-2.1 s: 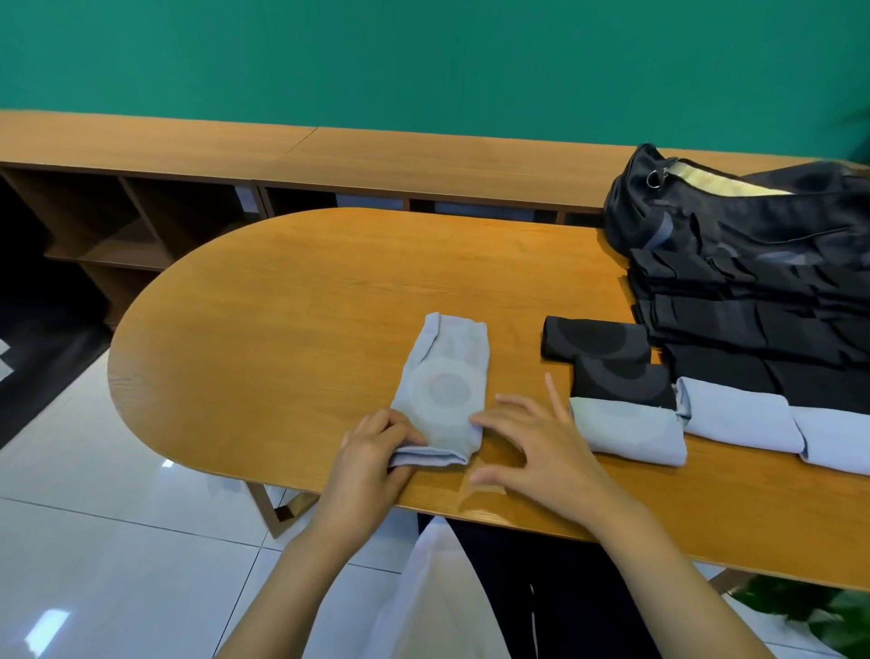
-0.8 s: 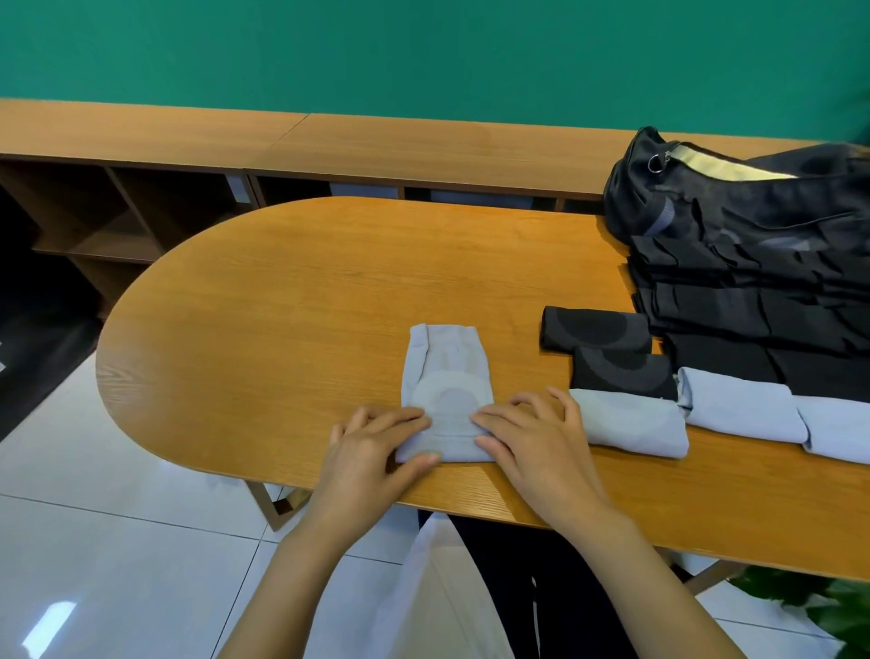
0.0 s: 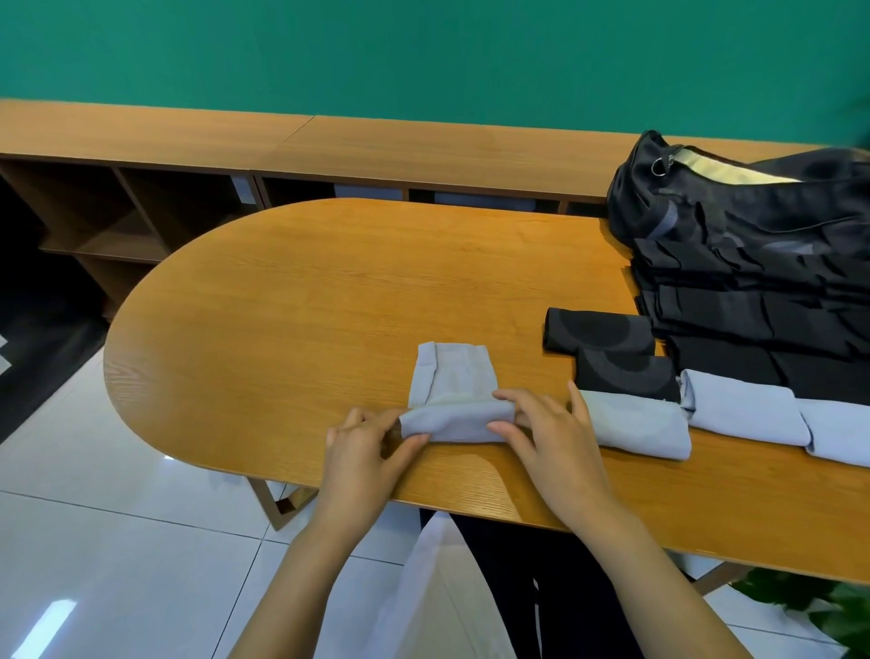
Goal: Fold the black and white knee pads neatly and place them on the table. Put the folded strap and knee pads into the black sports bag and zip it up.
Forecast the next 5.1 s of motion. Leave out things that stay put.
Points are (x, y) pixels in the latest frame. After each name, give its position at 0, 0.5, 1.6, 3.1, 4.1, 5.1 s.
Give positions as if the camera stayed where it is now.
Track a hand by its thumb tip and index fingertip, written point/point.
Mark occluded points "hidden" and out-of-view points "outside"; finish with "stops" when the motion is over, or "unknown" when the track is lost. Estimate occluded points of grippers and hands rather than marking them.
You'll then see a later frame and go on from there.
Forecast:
light grey knee pad: (454, 397) (452, 405) (444, 428) (469, 382) (516, 422) (516, 422)
left hand: (429, 427)/(418, 424) (432, 435)/(430, 414) (405, 407)/(403, 387) (442, 418)/(473, 373) (718, 253)/(725, 214) (680, 149)/(683, 142)
right hand: (491, 412)/(494, 386) (484, 422)/(481, 412) (477, 423)/(485, 386) (599, 430)/(583, 400) (753, 300)/(743, 271) (816, 190)/(819, 186)

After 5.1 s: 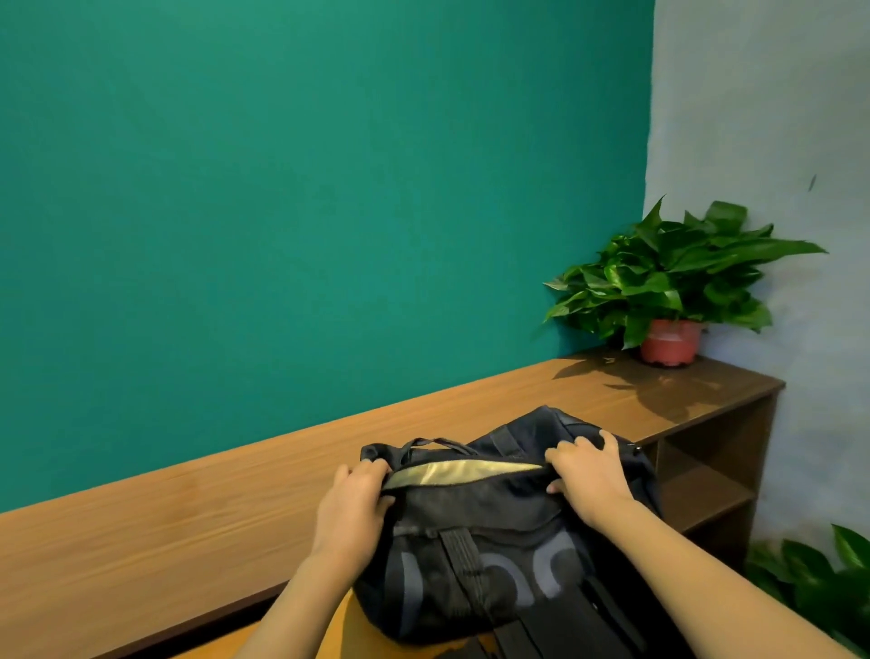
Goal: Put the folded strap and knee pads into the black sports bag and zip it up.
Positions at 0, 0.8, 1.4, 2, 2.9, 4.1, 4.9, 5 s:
black sports bag: (496, 530) outside hidden hidden hidden hidden outside outside
left hand: (391, 488)/(390, 480) outside unknown
right hand: (551, 474)/(551, 468) (66, 530)/(93, 505) outside unknown

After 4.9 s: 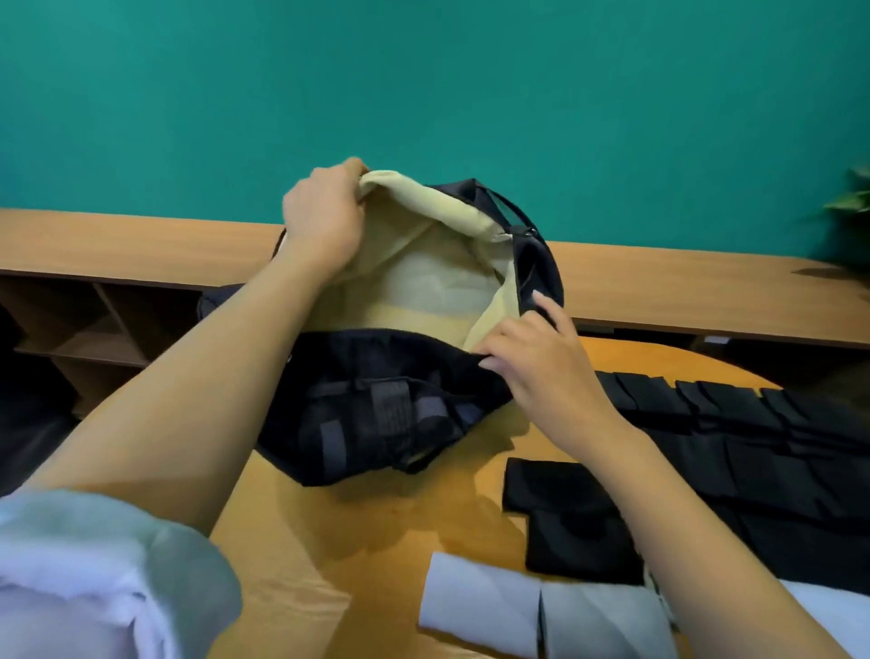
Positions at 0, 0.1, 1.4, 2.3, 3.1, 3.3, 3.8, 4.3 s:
black sports bag: (401, 340) (428, 352) (443, 415) (440, 419) (440, 417) (438, 416) (435, 408) (439, 387)
stack of folded black straps: (639, 398) (639, 398) (639, 398) (615, 391) (594, 383) (592, 377) (600, 301) (370, 354)
left hand: (350, 189)/(358, 178) (386, 201)/(393, 199) (407, 299)/(418, 281) (414, 315)/(426, 290) (443, 325)/(436, 301) (434, 325)/(430, 298) (404, 294)/(404, 274) (416, 269)/(415, 248)
right hand: (485, 359)/(479, 359) (519, 361)/(516, 364) (587, 397)/(605, 356) (599, 421)/(601, 362) (579, 419)/(589, 353) (587, 410)/(592, 353) (579, 327)/(612, 269) (336, 377)/(390, 341)

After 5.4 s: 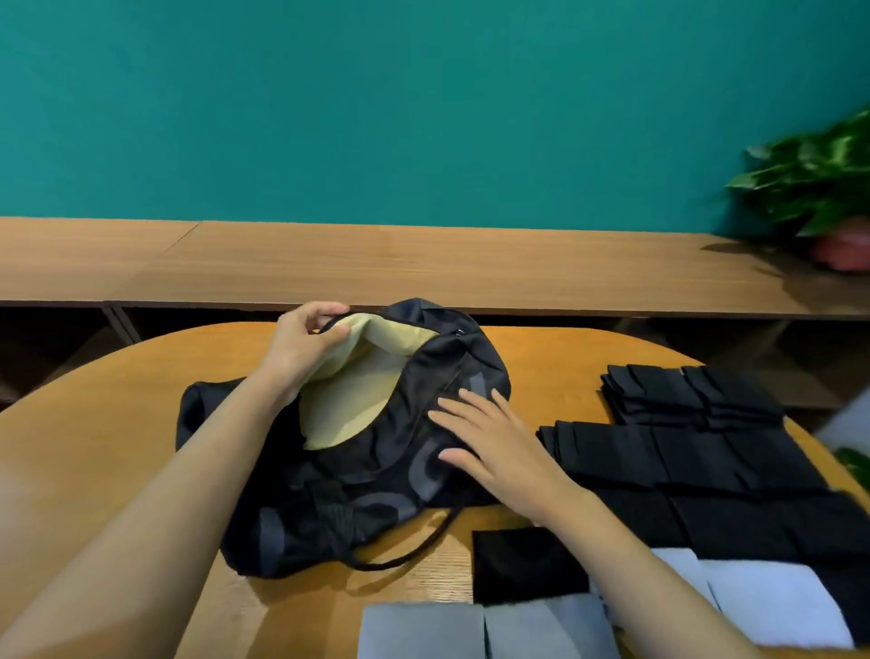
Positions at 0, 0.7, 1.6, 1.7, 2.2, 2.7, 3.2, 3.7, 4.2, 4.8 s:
stack of folded black straps: (598, 452) (544, 426) (485, 368) (400, 365) (299, 394) (326, 410) stops
left hand: (349, 326)/(351, 308) (363, 335)/(364, 317) (323, 302)/(339, 297) (322, 288)/(335, 284) (319, 286)/(333, 285) (339, 330)/(354, 330) (342, 435)/(339, 427) (287, 527)/(286, 526) (326, 522)/(325, 534) (292, 331)/(277, 362)
right hand: (440, 446)/(428, 406) (516, 442)/(546, 387) (464, 402)/(478, 340) (397, 405)/(405, 347) (296, 397)/(324, 373) (394, 443)/(410, 422) (470, 453)/(439, 448) (481, 431)/(474, 428) (462, 439)/(446, 432) (413, 412)/(431, 370)

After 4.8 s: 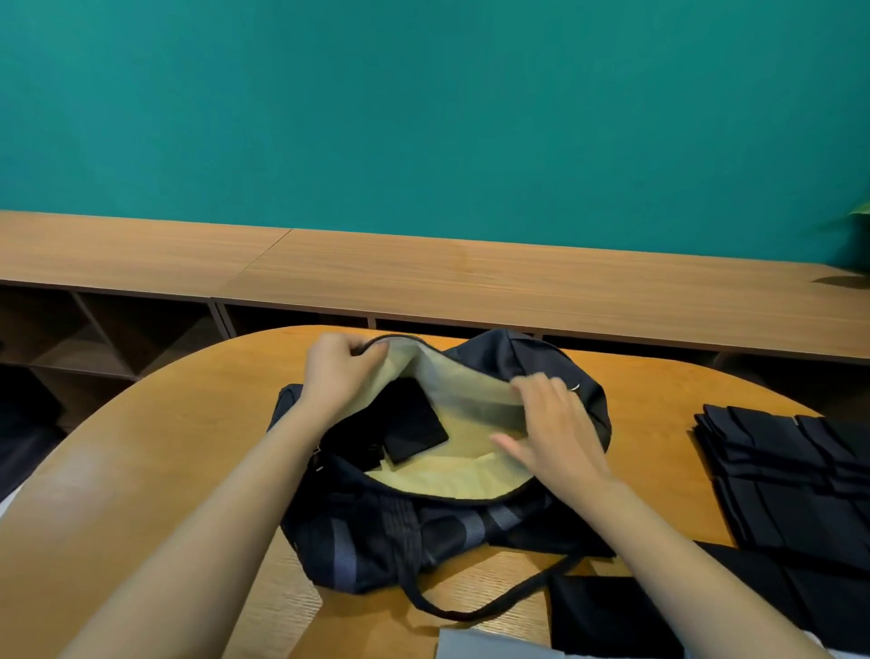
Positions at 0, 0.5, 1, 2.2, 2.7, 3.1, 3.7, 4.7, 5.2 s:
black sports bag: (442, 462) (433, 452) (441, 458) (526, 383) (559, 430) (555, 429) (530, 444) (528, 441) (520, 442)
stack of folded black straps: (778, 512) (778, 512) (778, 512) (778, 512) (778, 512) (778, 512) (778, 512) (708, 492) (674, 373)
left hand: (384, 341)/(369, 371) (396, 326)/(378, 332) (421, 330)/(432, 298) (541, 231)/(498, 256) (619, 360)/(599, 313) (593, 326)/(570, 324) (588, 329)/(568, 333) (568, 348)/(562, 328) (562, 329)/(560, 324)
right hand: (494, 433)/(516, 392) (481, 327)/(486, 352) (457, 387)/(464, 377) (602, 383)/(592, 401) (606, 496)/(600, 463) (606, 510)/(589, 477) (719, 498)/(703, 459) (704, 511)/(715, 444) (645, 402)/(669, 345)

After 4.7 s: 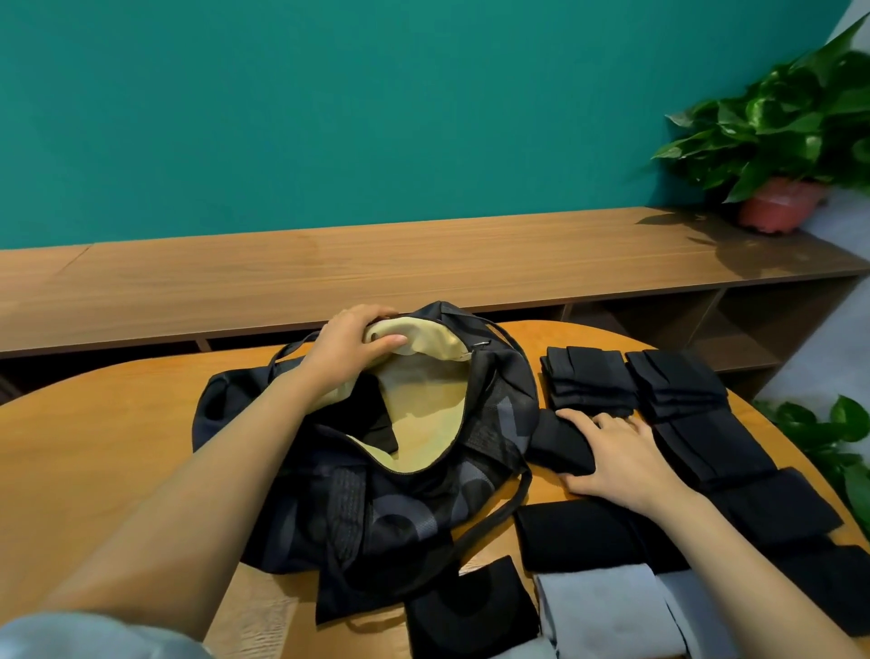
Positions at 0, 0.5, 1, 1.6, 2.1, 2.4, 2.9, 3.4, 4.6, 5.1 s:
stack of folded black straps: (564, 444) (492, 347) (378, 376) (415, 384) (402, 387) (384, 381) (368, 386) (383, 389) stops
stack of folded black straps: (587, 378) (587, 378) (587, 378) (587, 378) (587, 378) (587, 378) (587, 378) (587, 378) (579, 426) (572, 339)
left hand: (405, 336)/(400, 315) (396, 317)/(395, 312) (403, 304)/(402, 284) (431, 423)/(448, 400) (386, 358)/(413, 344) (401, 317)/(430, 284) (417, 318)/(433, 289) (440, 296)/(432, 284) (422, 292)/(425, 288) (411, 272)/(425, 286)
right hand: (556, 469)/(559, 400) (462, 389)/(474, 323) (346, 402)/(394, 355) (434, 474)/(447, 447) (445, 464)/(460, 448) (372, 411)/(385, 376) (350, 425)/(368, 373) (563, 393)/(557, 341) (555, 441)/(571, 381) (534, 348)/(557, 298)

